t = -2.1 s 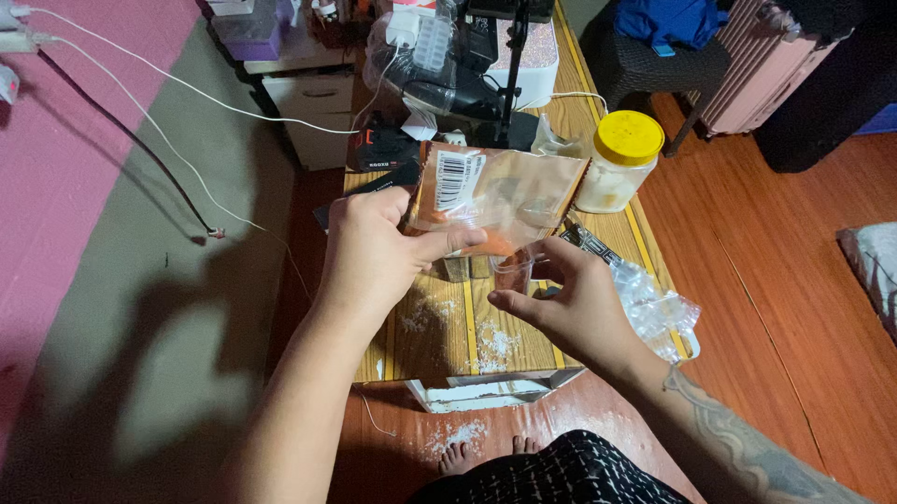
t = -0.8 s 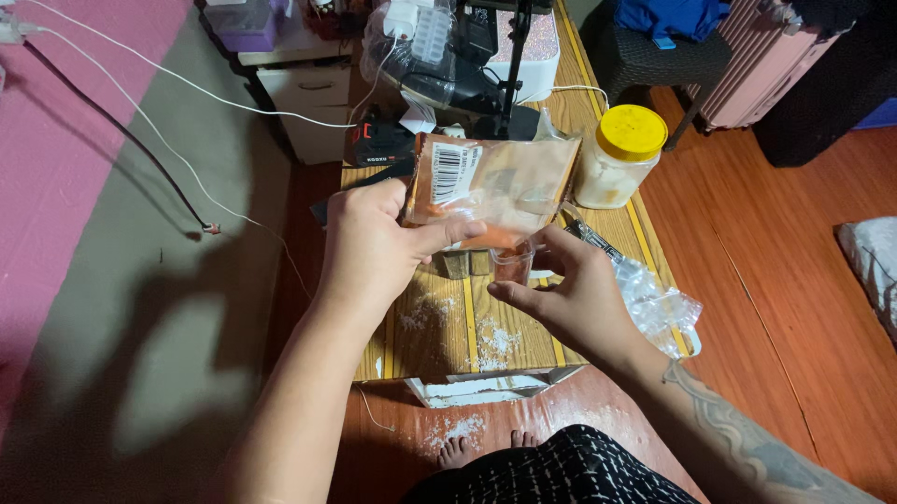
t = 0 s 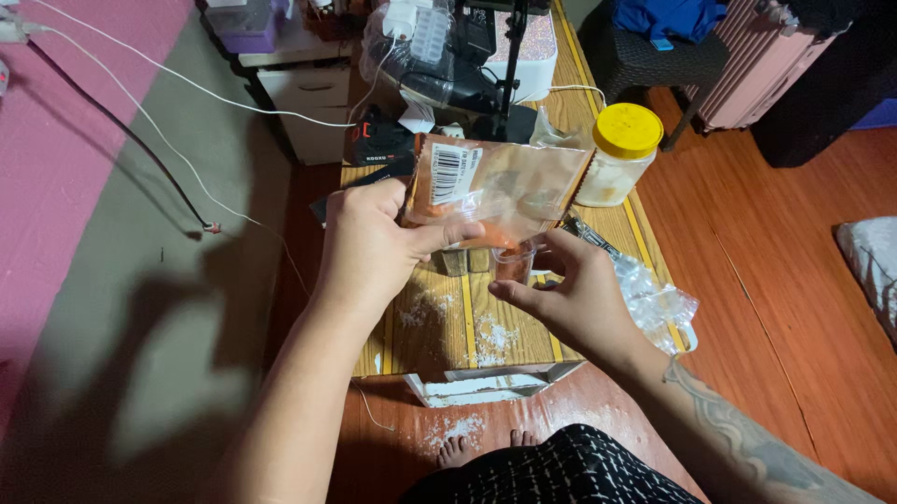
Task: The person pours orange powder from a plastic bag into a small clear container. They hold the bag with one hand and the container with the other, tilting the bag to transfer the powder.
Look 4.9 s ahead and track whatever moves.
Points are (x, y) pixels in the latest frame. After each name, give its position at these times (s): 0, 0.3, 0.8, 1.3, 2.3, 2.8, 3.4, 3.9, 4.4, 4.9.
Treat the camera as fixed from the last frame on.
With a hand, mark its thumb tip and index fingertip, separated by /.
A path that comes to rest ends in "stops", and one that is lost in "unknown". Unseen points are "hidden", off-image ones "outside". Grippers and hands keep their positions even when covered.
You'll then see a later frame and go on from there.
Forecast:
left hand: (473, 226)/(430, 221) (475, 226)/(441, 205) (475, 225)/(443, 205) (473, 226)/(442, 210) (471, 223)/(438, 209) (474, 221)/(439, 205) (471, 223)/(439, 208) (473, 222)/(442, 203) (472, 219)/(447, 200) (471, 223)/(446, 214)

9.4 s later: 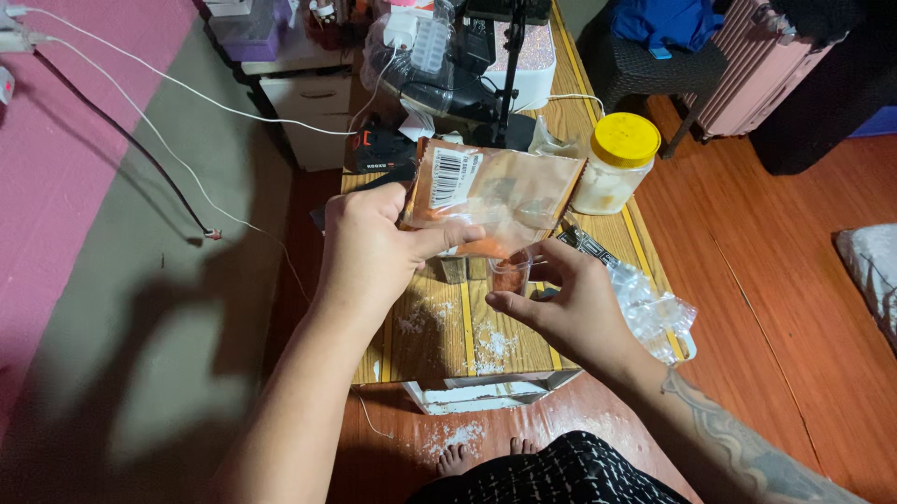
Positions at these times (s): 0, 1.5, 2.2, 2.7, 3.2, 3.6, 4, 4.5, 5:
left hand: (472, 226)/(442, 207) (474, 225)/(441, 213) (480, 229)/(435, 217) (475, 230)/(423, 228) (478, 232)/(422, 231) (475, 231)/(430, 224) (474, 223)/(430, 218) (475, 226)/(425, 222) (478, 230)/(424, 225)

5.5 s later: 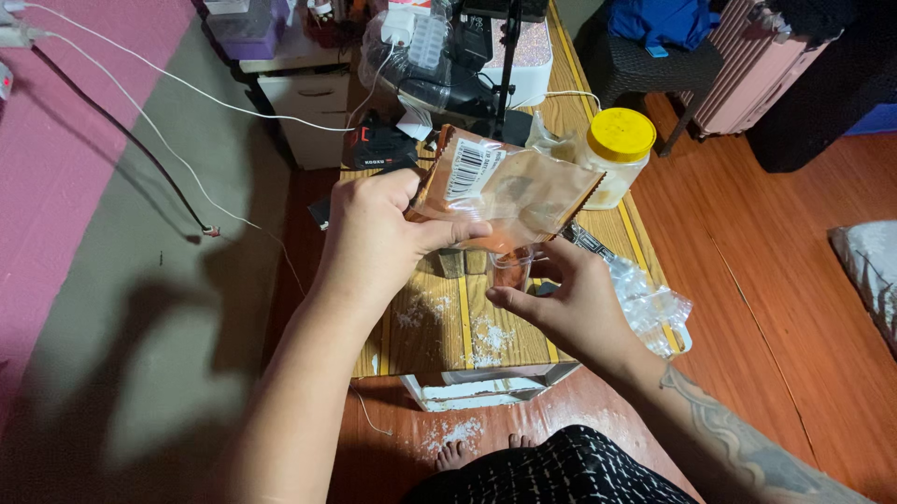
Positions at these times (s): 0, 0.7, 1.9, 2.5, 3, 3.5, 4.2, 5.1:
left hand: (479, 225)/(436, 213) (483, 230)/(438, 211) (481, 226)/(419, 220) (482, 222)/(410, 222) (480, 224)/(415, 221) (477, 232)/(415, 226) (473, 229)/(422, 212) (473, 220)/(400, 219)

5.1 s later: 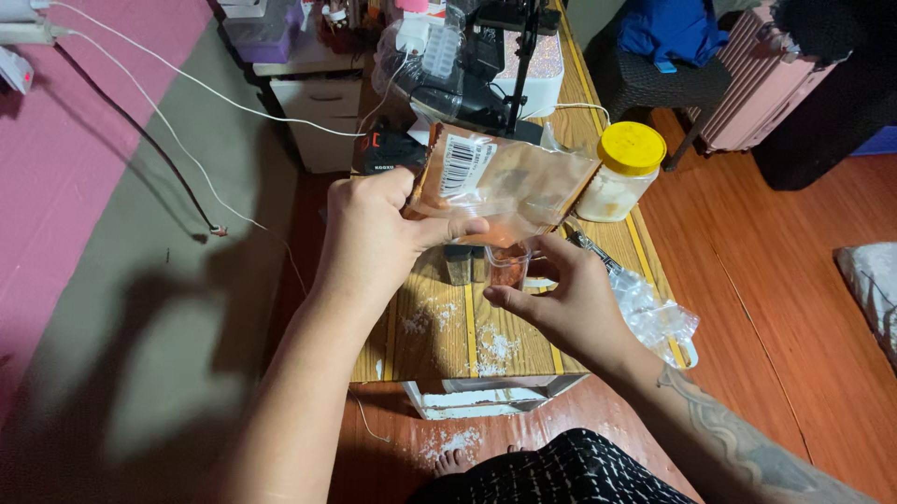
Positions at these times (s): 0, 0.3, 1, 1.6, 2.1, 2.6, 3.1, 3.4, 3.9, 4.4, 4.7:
left hand: (477, 221)/(406, 219) (481, 221)/(430, 207) (481, 226)/(426, 215) (480, 217)/(423, 213) (482, 213)/(421, 214) (482, 219)/(410, 219) (483, 217)/(416, 217) (483, 215)/(411, 221) (484, 223)/(413, 220) (480, 230)/(411, 226) (481, 230)/(430, 212)

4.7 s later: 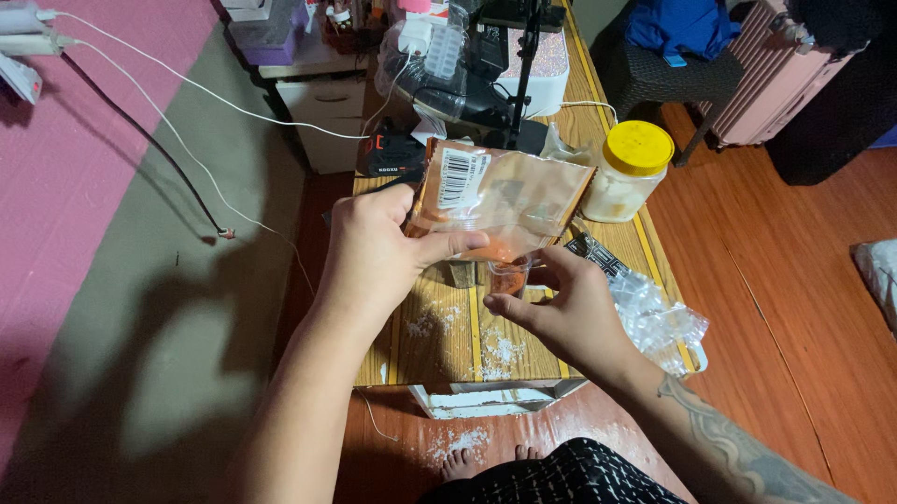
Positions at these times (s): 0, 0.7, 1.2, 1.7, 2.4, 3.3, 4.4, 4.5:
left hand: (482, 237)/(431, 219) (480, 237)/(443, 207) (476, 237)/(434, 218) (474, 232)/(451, 205) (479, 232)/(440, 200) (479, 229)/(447, 202) (486, 232)/(450, 198) (483, 233)/(438, 205)

